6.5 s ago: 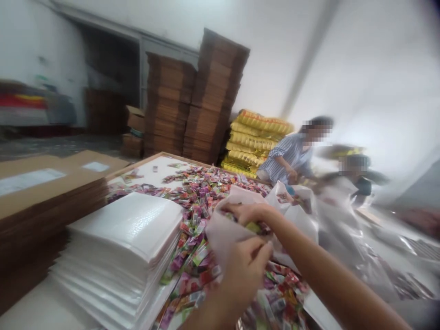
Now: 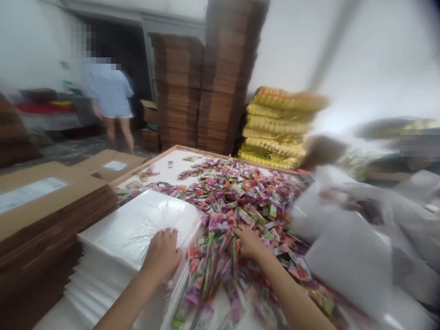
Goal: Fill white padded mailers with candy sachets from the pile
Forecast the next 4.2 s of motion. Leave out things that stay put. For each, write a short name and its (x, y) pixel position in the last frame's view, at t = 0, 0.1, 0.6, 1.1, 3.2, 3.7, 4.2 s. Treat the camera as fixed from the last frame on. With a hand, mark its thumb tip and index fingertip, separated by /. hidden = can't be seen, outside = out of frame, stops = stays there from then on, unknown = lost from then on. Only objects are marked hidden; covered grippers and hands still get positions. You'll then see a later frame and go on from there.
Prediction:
white padded mailer: (141, 227) (144, 230) (208, 285) (210, 271) (266, 261) (288, 306) (287, 309)
handful of candy sachets: hidden hidden hidden (266, 315) (300, 320) hidden hidden
left hand: (175, 244)/(177, 233) (173, 233)/(174, 231) (233, 313)/(240, 304) (242, 283)/(244, 279) outside/(301, 309) (261, 272)/(271, 256) (265, 243)/(278, 224)
right hand: (239, 247)/(232, 231) (243, 272)/(237, 251) (342, 324)/(326, 297) (273, 326)/(272, 313) unknown

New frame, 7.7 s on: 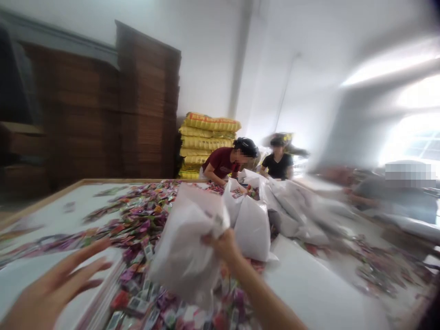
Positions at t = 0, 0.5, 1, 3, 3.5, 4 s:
white padded mailer: (189, 243) (239, 218) (277, 198) stops
white padded mailer: (55, 284) (55, 284) (55, 284) hidden hidden (106, 316)

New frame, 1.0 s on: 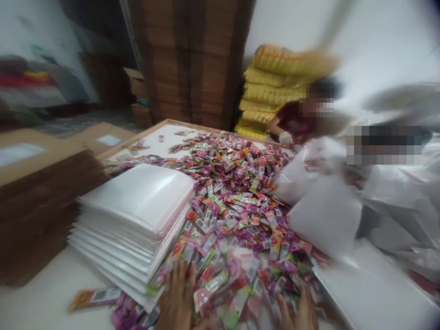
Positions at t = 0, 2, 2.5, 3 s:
white padded mailer: (140, 194) hidden hidden (182, 232)
right hand: (284, 286)/(301, 274) (277, 293)/(260, 239) (259, 274)/(258, 226) (270, 258)/(268, 239)

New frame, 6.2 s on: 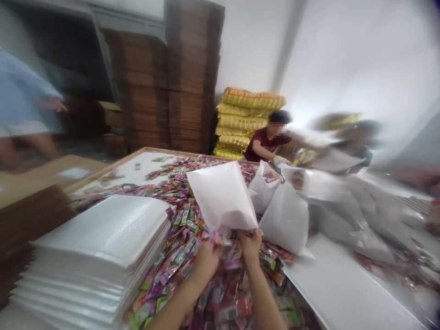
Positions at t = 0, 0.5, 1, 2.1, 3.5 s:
white padded mailer: (221, 196) (207, 238) (195, 257) (210, 209) (190, 250)
handful of candy sachets: (227, 239) (239, 234) (204, 218) hidden hidden
left hand: (221, 252)/(226, 250) (248, 273)/(252, 277) (186, 214)/(194, 207) (204, 203)/(205, 183) (206, 252)/(196, 206)
right hand: (240, 229)/(242, 226) (235, 223)/(229, 212) (203, 223)/(198, 217) (259, 214)/(255, 207) (261, 232)/(276, 215)

